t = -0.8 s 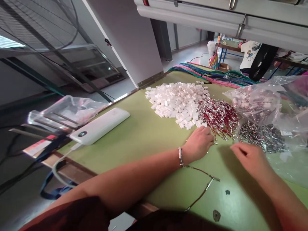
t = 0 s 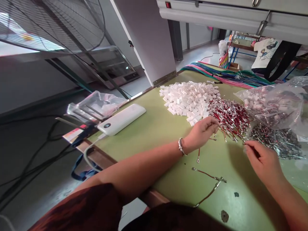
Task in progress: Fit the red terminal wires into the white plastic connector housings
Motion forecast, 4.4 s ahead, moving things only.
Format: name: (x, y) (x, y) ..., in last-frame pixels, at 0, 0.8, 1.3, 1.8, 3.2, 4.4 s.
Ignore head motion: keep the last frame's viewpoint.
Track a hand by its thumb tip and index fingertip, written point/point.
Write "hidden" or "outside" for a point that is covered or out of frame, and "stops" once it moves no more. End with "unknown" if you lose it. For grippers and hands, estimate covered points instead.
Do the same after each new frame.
red terminal wire: (215, 133) (230, 152) (218, 148) (209, 175) stops
red terminal wire: (199, 155) (199, 155) (199, 155) (196, 145) (226, 144) (210, 175)
red terminal wire: hidden hidden hidden (204, 136) hidden (213, 140)
left hand: (159, 128)/(161, 129) (170, 150)/(171, 153) (166, 151)/(165, 154) (147, 137)/(143, 140) (169, 148)/(168, 152) (155, 138)/(158, 143)
right hand: (189, 148)/(186, 147) (177, 153)/(174, 159) (173, 157)/(174, 167) unknown

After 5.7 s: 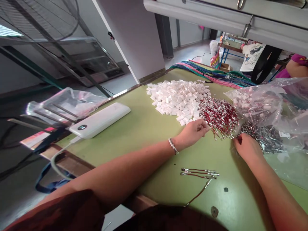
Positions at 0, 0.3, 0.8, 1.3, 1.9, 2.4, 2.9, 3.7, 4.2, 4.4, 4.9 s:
red terminal wire: (208, 129) (208, 130) (200, 139) (200, 140) (205, 148) (199, 154) stops
red terminal wire: hidden hidden hidden hidden hidden hidden (199, 130) (196, 119) (197, 122) (196, 121) (208, 138)
left hand: (151, 130)/(148, 132) (153, 135)/(153, 137) (159, 144)/(158, 149) (159, 145)/(159, 150) (156, 152)/(155, 154) (159, 147)/(158, 148) (161, 146)/(166, 145) (149, 118)/(152, 121) (151, 121)/(149, 125) (151, 122)/(150, 127) (161, 143)/(160, 149)
right hand: (177, 139)/(179, 142) (184, 140)/(183, 142) (164, 147)/(161, 148) (163, 148)/(161, 152) (164, 152)/(165, 158) (177, 139)/(178, 142) (164, 148)/(162, 149) (188, 142)/(188, 144) (188, 148)/(187, 149) (187, 144)/(186, 146) (168, 145)/(166, 143)

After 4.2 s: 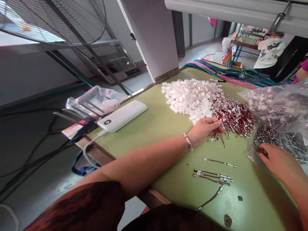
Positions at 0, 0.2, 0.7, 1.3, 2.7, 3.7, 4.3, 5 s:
red terminal wire: (220, 127) (219, 127) (234, 146) (244, 164) (234, 163) (220, 177) stops
red terminal wire: hidden hidden hidden hidden hidden (224, 146) (230, 144) (237, 153)
left hand: (165, 123)/(163, 127) (166, 124)/(164, 129) (176, 146)/(174, 153) (173, 153)/(170, 156) (170, 160)/(167, 158) (163, 141)/(164, 138) (166, 138)/(165, 142) (167, 146)/(167, 150)
right hand: (203, 154)/(202, 155) (202, 149)/(201, 151) (184, 150)/(180, 147) (182, 154)/(179, 157) (177, 160)/(178, 169) (209, 146)/(209, 146) (211, 143)/(210, 144) (183, 154)/(179, 155)

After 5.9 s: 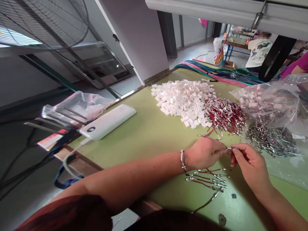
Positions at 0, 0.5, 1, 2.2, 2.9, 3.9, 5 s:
red terminal wire: (226, 150) (223, 151) (204, 156) (210, 167) stops
red terminal wire: hidden hidden hidden (208, 123) (219, 146) (221, 160) (204, 170)
left hand: (168, 151)/(166, 159) (164, 153)/(162, 159) (156, 133)/(151, 138) (152, 124)/(152, 125) (164, 150)/(168, 144) (160, 163)/(179, 156) (152, 134)/(149, 137)
right hand: (177, 151)/(174, 151) (174, 155)/(171, 158) (168, 162)/(167, 168) (201, 142)/(201, 145) (172, 151)/(169, 152) (171, 165)/(174, 174) (181, 151)/(178, 154)

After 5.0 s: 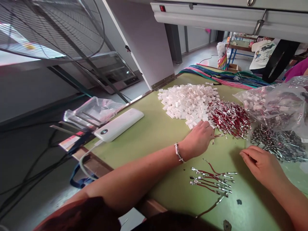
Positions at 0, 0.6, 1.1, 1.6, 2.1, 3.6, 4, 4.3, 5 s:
red terminal wire: (217, 136) (230, 151) (230, 149) (221, 142) (226, 151) (213, 166) stops
red terminal wire: hidden hidden hidden hidden hidden (231, 147) (228, 144) (224, 145) (226, 149)
left hand: (156, 136)/(153, 140) (165, 150)/(165, 151) (166, 149)/(166, 153) (168, 147)/(166, 151) (171, 155)/(169, 158) (164, 147)/(173, 143) (165, 143)/(169, 145) (167, 145)/(169, 149) (170, 151)/(170, 155)
right hand: (185, 154)/(182, 157) (177, 155)/(171, 144) (198, 146)/(194, 141) (203, 144)/(199, 143) (176, 156)/(174, 161) (198, 142)/(198, 144) (197, 143)/(196, 144) (198, 142)/(198, 142) (180, 153)/(176, 155)

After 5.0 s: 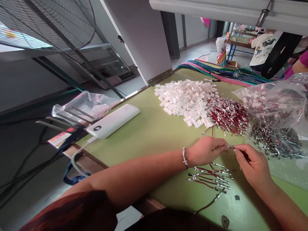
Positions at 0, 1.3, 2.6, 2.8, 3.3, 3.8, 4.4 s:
red terminal wire: (227, 147) (215, 167) stops
red terminal wire: (206, 131) (206, 133) (226, 147) (226, 147) (223, 151) (210, 158) (210, 158)
left hand: (168, 148)/(168, 152) (142, 134)/(143, 136) (168, 148)/(168, 151) (168, 148)/(167, 151) (167, 151)/(164, 152) (142, 138)/(151, 137) (146, 133)/(148, 136)
right hand: (178, 151)/(175, 152) (204, 139)/(203, 141) (175, 151)/(173, 152) (176, 152)/(172, 152) (173, 158)/(170, 163) (201, 140)/(200, 139) (200, 140)/(199, 141)

